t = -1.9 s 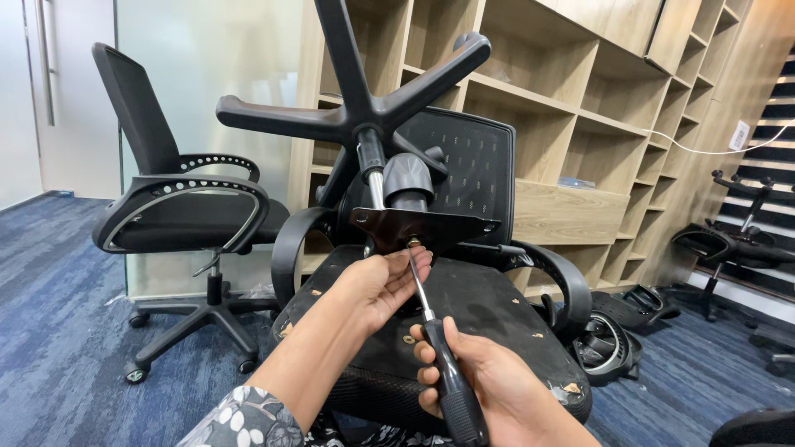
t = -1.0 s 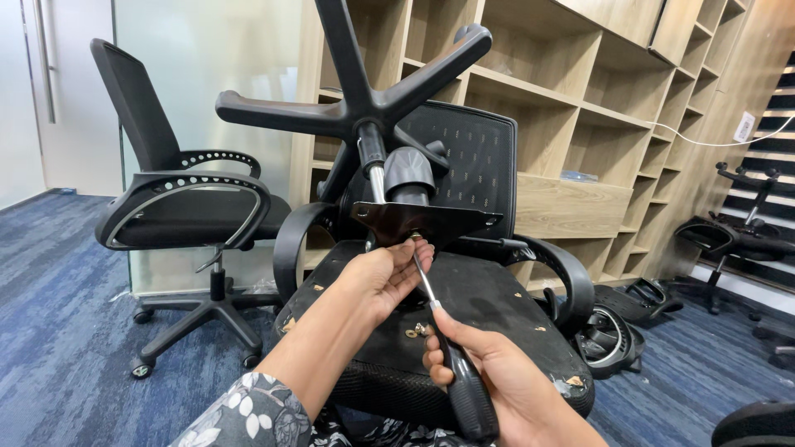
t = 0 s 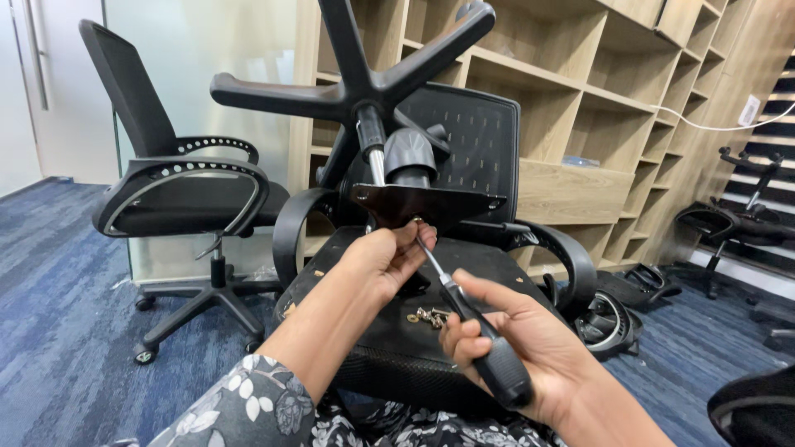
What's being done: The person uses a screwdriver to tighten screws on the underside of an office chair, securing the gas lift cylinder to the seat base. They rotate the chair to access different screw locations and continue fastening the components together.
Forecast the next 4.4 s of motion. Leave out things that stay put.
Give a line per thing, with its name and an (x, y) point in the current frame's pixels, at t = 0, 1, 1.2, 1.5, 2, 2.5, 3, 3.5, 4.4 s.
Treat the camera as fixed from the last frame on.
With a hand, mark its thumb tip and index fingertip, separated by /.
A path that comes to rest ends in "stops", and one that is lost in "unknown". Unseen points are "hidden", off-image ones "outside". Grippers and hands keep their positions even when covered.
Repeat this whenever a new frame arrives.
black-handled screwdriver: (472, 323) (476, 320) (478, 317) (481, 317) (477, 321) (481, 315) (478, 317) (502, 297) (481, 321)
right hand: (468, 274)/(456, 309) (473, 286)/(442, 313) (467, 290)/(457, 305) (469, 288)/(446, 306) (472, 284)/(439, 306) (474, 283)/(449, 305) (475, 280)/(446, 304) (493, 267)/(467, 287) (462, 289)/(461, 302)

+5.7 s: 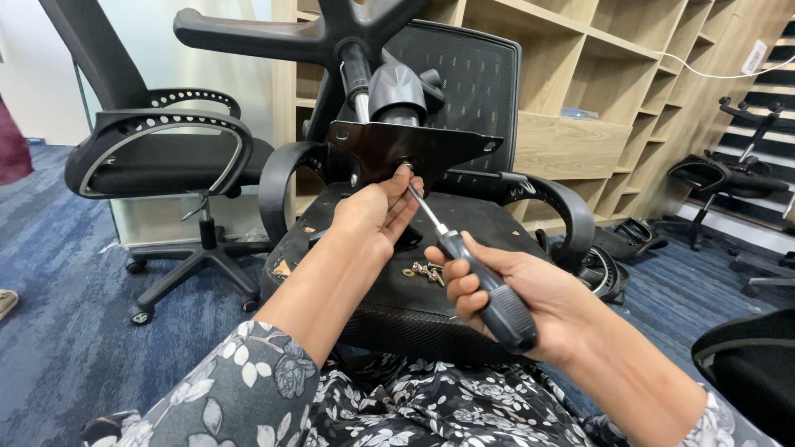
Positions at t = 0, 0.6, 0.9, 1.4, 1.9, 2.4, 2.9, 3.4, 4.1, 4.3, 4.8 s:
black-handled screwdriver: (476, 269) (471, 269) (478, 261) (501, 252) (513, 201) (492, 192) (480, 188) (511, 210) (519, 218) (498, 222) (484, 240)
black five-leg chair base with gas lift and mounting plate: (368, 86) (368, 86) (368, 86) (368, 86) (372, 86) (379, 97) (383, 85) (391, 109) (411, 93) (430, 90) (450, 120)
left hand: (407, 169)/(408, 172) (403, 171)/(405, 174) (402, 169)/(403, 169) (395, 174)/(404, 176) (341, 146)/(370, 215) (369, 146)/(404, 175) (335, 115)/(326, 163) (387, 76)/(386, 100) (416, 37)/(411, 43) (435, 13)/(433, 21) (479, 65)/(471, 61)
right hand: (470, 223)/(435, 256) (460, 220)/(425, 255) (473, 214)/(421, 237) (498, 216)/(463, 237) (503, 113)/(489, 171) (481, 138)/(454, 153) (488, 127)/(454, 148) (504, 153)/(480, 170) (519, 200)/(503, 190) (497, 207)/(493, 192) (478, 231)/(482, 221)

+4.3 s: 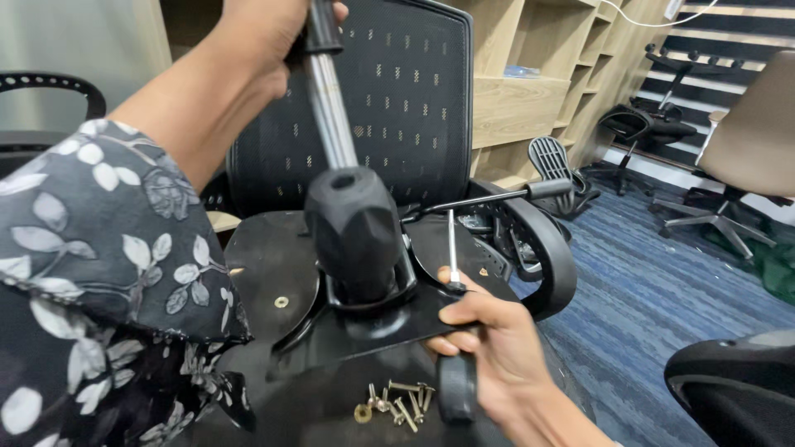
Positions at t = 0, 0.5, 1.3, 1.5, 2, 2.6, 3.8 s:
black-handled screwdriver: (456, 335) (437, 313) (436, 311) (440, 307) (447, 294) (467, 326) (471, 329)
black five-leg chair base with gas lift and mounting plate: (335, 130) (377, 154) (366, 160) (361, 159) (357, 174) (349, 186) (355, 199)
left hand: outside/(330, 2) (411, 65)/(400, 58) (392, 77)/(381, 68) (381, 75)/(370, 62) (382, 95)/(363, 71) (294, 216)/(293, 213) (319, 313)/(320, 302)
right hand: (452, 311)/(446, 280) (428, 303)/(432, 281) (424, 302)/(426, 279) (426, 302)/(430, 279) (411, 312)/(433, 287) (431, 318)/(422, 314) (437, 315)/(438, 322)

